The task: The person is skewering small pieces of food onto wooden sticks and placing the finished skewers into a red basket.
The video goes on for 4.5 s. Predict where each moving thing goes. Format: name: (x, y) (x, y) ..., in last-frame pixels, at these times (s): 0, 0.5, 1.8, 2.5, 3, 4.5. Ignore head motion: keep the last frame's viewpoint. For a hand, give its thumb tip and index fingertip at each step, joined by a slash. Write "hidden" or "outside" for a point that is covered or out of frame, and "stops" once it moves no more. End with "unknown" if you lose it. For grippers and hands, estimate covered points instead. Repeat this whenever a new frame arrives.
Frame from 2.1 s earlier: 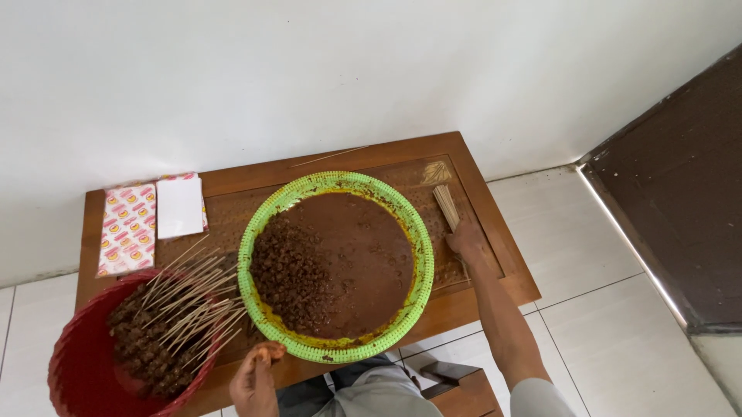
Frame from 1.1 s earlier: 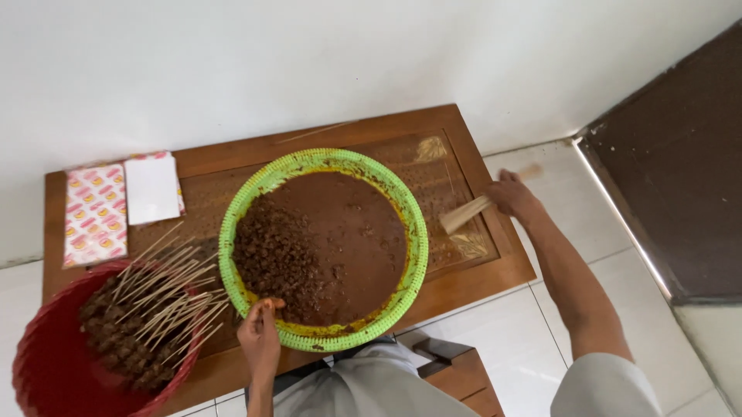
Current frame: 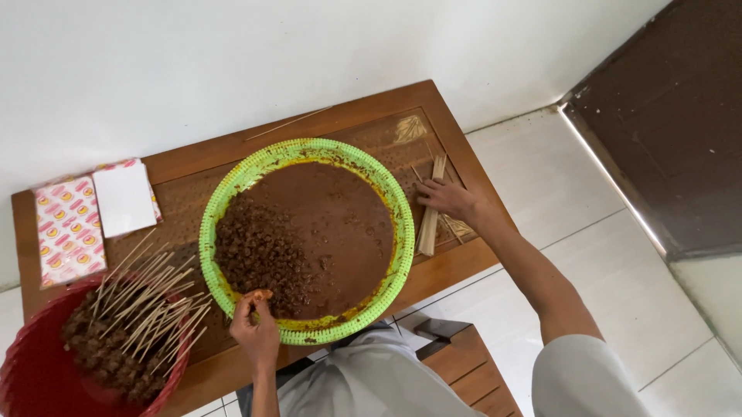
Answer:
bundle of wooden skewers: (432, 206) (452, 216) stops
single wooden skewer: hidden hidden (442, 211) (442, 211) (426, 207) (349, 259)
left hand: (256, 297)/(269, 294) (258, 294)/(270, 294) (260, 296)/(270, 291) (262, 298)/(271, 293) (265, 292)/(275, 292) (249, 268)/(243, 263)
right hand: (444, 209)/(419, 200) (428, 207)/(451, 200) (437, 226)/(443, 222) (445, 237)/(439, 234) (440, 236)/(442, 231) (389, 289)/(374, 281)

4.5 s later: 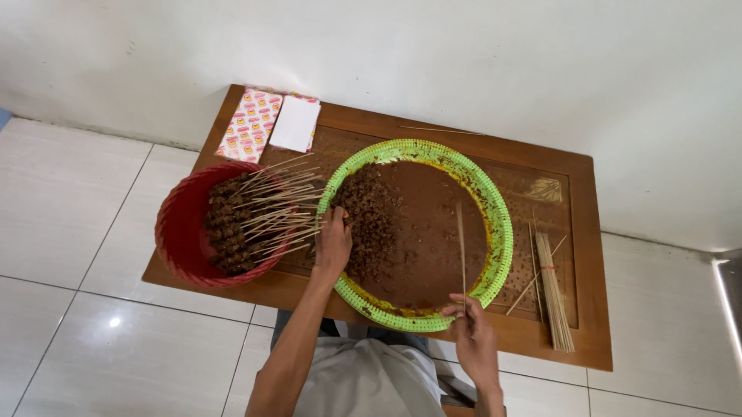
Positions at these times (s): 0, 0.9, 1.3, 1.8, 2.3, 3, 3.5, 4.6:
single wooden skewer: (463, 257) (408, 265) (408, 267) (403, 262) (404, 250) (434, 262) (429, 265) (413, 265)
marinated meat piece: hidden (385, 228) (386, 232) (397, 247) (414, 265) (441, 276) (434, 280) (419, 280)
left hand: (350, 226)/(348, 219) (379, 222)/(387, 216) (382, 225)/(389, 222) (396, 245)/(401, 241) (412, 263)/(417, 258) (360, 223)/(366, 209) (359, 223)/(362, 226) (386, 229)/(396, 224)
right hand: (459, 313)/(449, 298) (431, 314)/(426, 300) (430, 314)/(427, 300) (424, 311)/(421, 296) (425, 297)/(421, 284) (451, 313)/(446, 301) (445, 318)/(442, 306) (431, 314)/(427, 302)

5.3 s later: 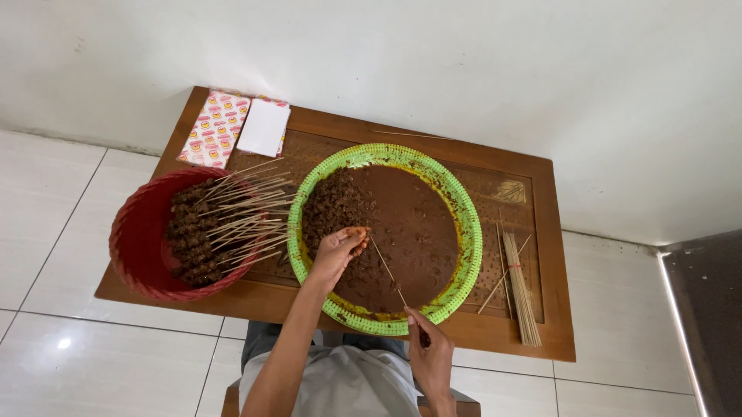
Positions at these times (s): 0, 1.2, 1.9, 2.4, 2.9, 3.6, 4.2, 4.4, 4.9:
marinated meat piece: (365, 234) (365, 242) (385, 262) (398, 272) (401, 276) (401, 280) (394, 283) stops
left hand: (363, 234)/(369, 230) (367, 242)/(372, 243) (387, 262)/(389, 263) (384, 258)/(389, 258) (318, 229)/(321, 209) (359, 232)/(365, 228) (364, 237)/(369, 230) stops

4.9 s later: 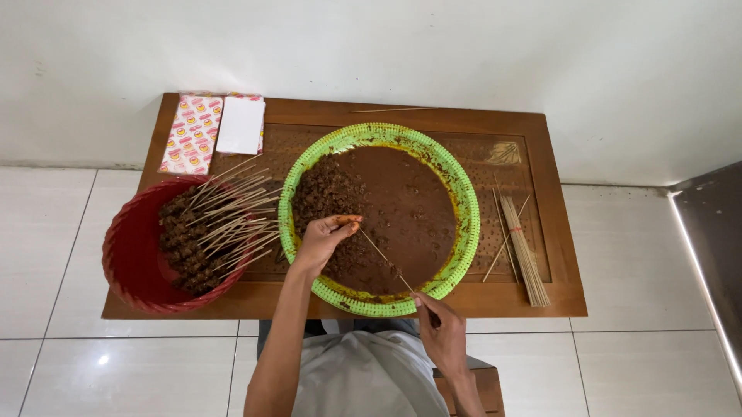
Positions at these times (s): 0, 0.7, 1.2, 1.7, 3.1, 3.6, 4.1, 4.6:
marinated meat piece: (356, 224) (361, 226) (356, 226) (367, 237) (403, 259) (402, 262) (398, 263) (394, 263)
left hand: (357, 227)/(360, 219) (357, 227)/(362, 219) (356, 229)/(357, 218) (367, 240)/(367, 224) (309, 215)/(313, 196) (317, 228)/(319, 210) (361, 226)/(361, 220) (361, 226)/(364, 220)

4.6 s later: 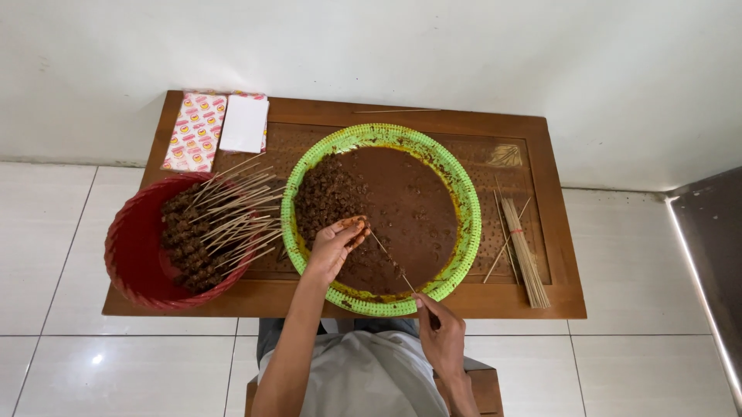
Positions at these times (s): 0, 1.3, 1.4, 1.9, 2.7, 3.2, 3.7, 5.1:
marinated meat piece: (365, 225) (363, 240) (366, 240) (365, 230) (378, 249) (399, 248) (401, 253) (391, 256)
left hand: (362, 226)/(364, 220) (362, 239)/(369, 237) (363, 240)/(371, 237) (364, 229)/(367, 225) (375, 247)/(380, 245) (377, 247)/(372, 240) (328, 213)/(326, 196) (354, 215)/(356, 210)

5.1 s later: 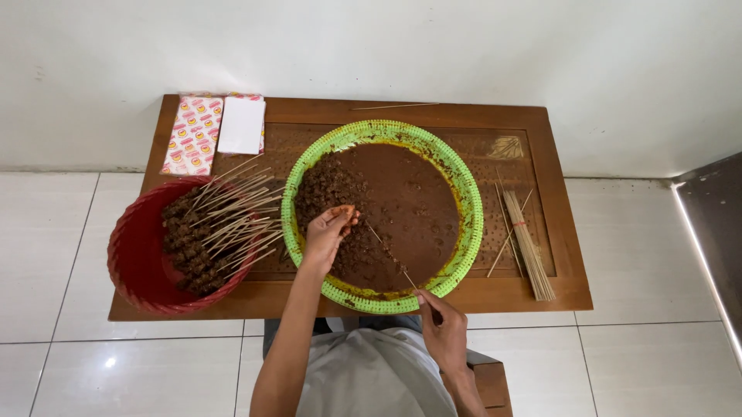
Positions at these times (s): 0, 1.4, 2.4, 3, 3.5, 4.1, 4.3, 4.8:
marinated meat piece: (354, 215) (378, 237) (395, 247) (398, 248) (387, 248) stops
marinated meat piece: hidden hidden hidden hidden (360, 217) (364, 227) (366, 229) (375, 238)
left hand: (351, 212)/(353, 208) (376, 235)/(377, 231) (332, 214)/(331, 203) (336, 213)/(337, 206) (360, 221)/(365, 216) (365, 226)/(373, 228) (367, 228)/(374, 230) (375, 237)/(379, 239)

